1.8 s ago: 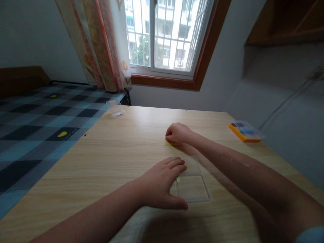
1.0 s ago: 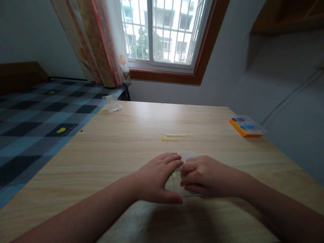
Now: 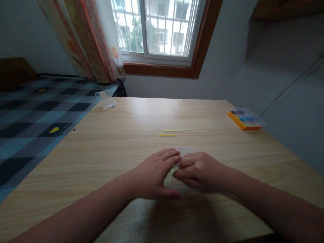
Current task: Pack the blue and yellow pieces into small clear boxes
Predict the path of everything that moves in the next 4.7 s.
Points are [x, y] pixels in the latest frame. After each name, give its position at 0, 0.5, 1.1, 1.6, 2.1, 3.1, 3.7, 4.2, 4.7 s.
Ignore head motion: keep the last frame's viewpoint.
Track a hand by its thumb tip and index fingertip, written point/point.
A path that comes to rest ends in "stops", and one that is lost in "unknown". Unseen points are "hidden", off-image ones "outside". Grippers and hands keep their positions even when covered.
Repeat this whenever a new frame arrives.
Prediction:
small pale yellow piece: [166, 131] [166, 131] [166, 131] [166, 131] [166, 131] [166, 131] [161, 131] [173, 133] [181, 176]
right hand: [180, 177]/[183, 182] [179, 179]/[183, 183] [183, 172]/[185, 179] [181, 173]/[185, 179] [181, 173]/[186, 179] [167, 128]/[165, 128] [164, 131]/[162, 132] [176, 134]/[174, 136] [186, 175]/[185, 179]

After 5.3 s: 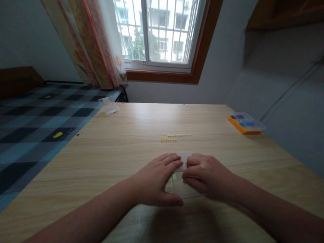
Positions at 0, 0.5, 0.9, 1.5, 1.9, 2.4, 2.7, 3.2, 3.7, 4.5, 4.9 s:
small pale yellow piece: [168, 136] [168, 136] [168, 136] [168, 136] [168, 136] [168, 136] [168, 136] [168, 136] [164, 134] [180, 182] [180, 180]
right hand: [186, 177]/[189, 183] [186, 180]/[189, 187] [185, 180]/[190, 187] [184, 178]/[186, 184] [183, 178]/[186, 185] [184, 179]/[189, 187] [189, 157]/[186, 160] [170, 133]/[169, 133] [168, 133]/[166, 134] [186, 182]/[183, 185] [186, 179]/[188, 186]

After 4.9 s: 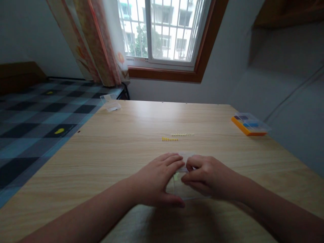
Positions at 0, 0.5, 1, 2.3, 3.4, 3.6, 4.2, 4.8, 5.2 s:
small pale yellow piece: [173, 135] [173, 135] [173, 135] [173, 135] [170, 134] [174, 133] [182, 187] [183, 187] [181, 184]
right hand: [188, 180]/[189, 187] [187, 178]/[190, 185] [186, 178]/[188, 184] [190, 171]/[189, 176] [172, 133]/[170, 134] [178, 134]/[175, 136] [189, 186]/[186, 192] [188, 189]/[189, 192] [187, 185]/[191, 191]

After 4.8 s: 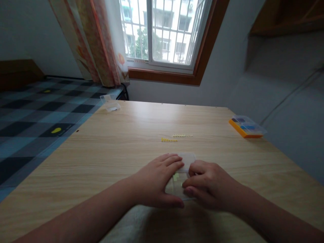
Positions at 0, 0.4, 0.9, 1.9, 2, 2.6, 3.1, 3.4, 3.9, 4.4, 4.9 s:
small pale yellow piece: [182, 187] [180, 184] [178, 181] hidden hidden hidden hidden hidden hidden hidden hidden
small pale yellow piece: [174, 136] [174, 136] [174, 136] [174, 136] [174, 136] [173, 136] [196, 178] [187, 190] [187, 183] [182, 179] [180, 177]
right hand: [188, 189]/[188, 193] [186, 186]/[190, 192] [185, 184]/[188, 191] [197, 151]/[192, 154] [189, 139]/[185, 140] [174, 135]/[174, 136] [198, 175]/[194, 180] [194, 187]/[189, 195] [192, 184]/[190, 189] [188, 179]/[190, 186] [185, 179]/[185, 184]

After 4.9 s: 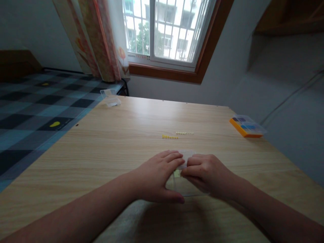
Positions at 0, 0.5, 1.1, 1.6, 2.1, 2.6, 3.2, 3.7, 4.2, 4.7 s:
right hand: [185, 175]/[185, 180] [183, 175]/[185, 180] [183, 175]/[186, 180] [184, 174]/[186, 179] [185, 177]/[188, 182] [181, 177]/[188, 182] [182, 177]/[187, 182] [183, 179]/[188, 183] [206, 134]/[203, 138] [180, 130]/[178, 129]

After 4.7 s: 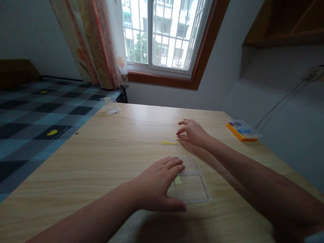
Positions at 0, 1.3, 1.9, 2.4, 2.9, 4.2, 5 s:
small pale yellow piece: [177, 139] [186, 181] [182, 178] [182, 179] [182, 179] hidden hidden
small pale yellow piece: hidden [180, 139] [180, 139] [180, 139] [180, 139] [179, 139] [191, 189]
right hand: [179, 136]/[177, 135] [194, 182]/[190, 186] [191, 181]/[188, 186] [190, 182]/[189, 188] [189, 182]/[189, 188] [180, 137]/[179, 137] [198, 189]/[198, 197]

